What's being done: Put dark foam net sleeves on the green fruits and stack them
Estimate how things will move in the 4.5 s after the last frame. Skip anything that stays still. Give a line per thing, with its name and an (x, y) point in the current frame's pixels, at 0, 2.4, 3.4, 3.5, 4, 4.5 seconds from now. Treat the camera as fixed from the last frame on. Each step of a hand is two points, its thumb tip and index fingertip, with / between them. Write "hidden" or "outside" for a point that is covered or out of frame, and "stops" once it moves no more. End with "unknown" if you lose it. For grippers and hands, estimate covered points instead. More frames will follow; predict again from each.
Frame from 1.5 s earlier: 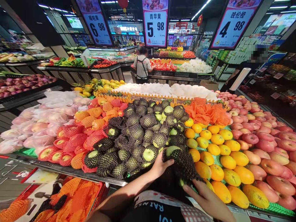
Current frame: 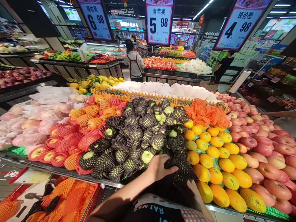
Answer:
green apple: (173, 166) (173, 162) (147, 100) (150, 98) (146, 100) (132, 99)
dark foam net sleeve: (182, 171) (179, 164) (149, 101) (152, 98) (147, 100) (134, 101)
left hand: (178, 168)/(170, 168) (177, 176)/(173, 149) (151, 104)/(144, 95) (155, 103)/(148, 94) (152, 94)/(145, 95) (137, 92)/(133, 94)
right hand: (188, 178)/(179, 176) (187, 165)/(185, 161) (186, 159)/(185, 155) (184, 157)/(184, 154) unknown

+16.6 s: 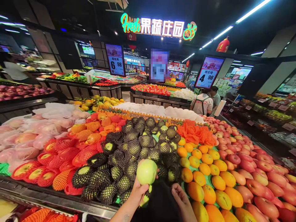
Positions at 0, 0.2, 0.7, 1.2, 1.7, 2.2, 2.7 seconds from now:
green apple: (147, 172) (144, 184) (150, 200) (154, 201) (152, 192) (151, 178) (157, 190)
dark foam net sleeve: (166, 199) (170, 198) (165, 206) (169, 207) (168, 208) (155, 209) (161, 202)
left hand: (147, 186)/(150, 165) (148, 200)/(150, 176) (148, 220)/(157, 192) (149, 221)/(160, 190) (145, 198)/(160, 186) (149, 176)/(155, 169) (155, 213)/(163, 185)
right hand: (173, 189)/(172, 193) (179, 189)/(179, 190) outside/(166, 207) (173, 205)/(174, 201) (179, 213)/(171, 209) (156, 219)/(157, 207) (161, 190)/(167, 191)

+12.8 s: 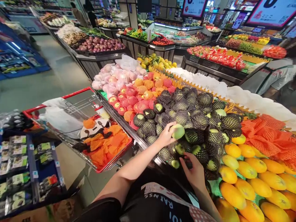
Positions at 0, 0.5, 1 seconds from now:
green apple: (177, 131) (166, 131) hidden
dark foam net sleeve: (188, 163) (171, 149) (167, 138)
left hand: (180, 137)/(178, 127) (162, 132)/(167, 127) (160, 139)/(170, 133)
right hand: (182, 159)/(183, 154) (167, 143)/(169, 141) (161, 137)/(170, 134)

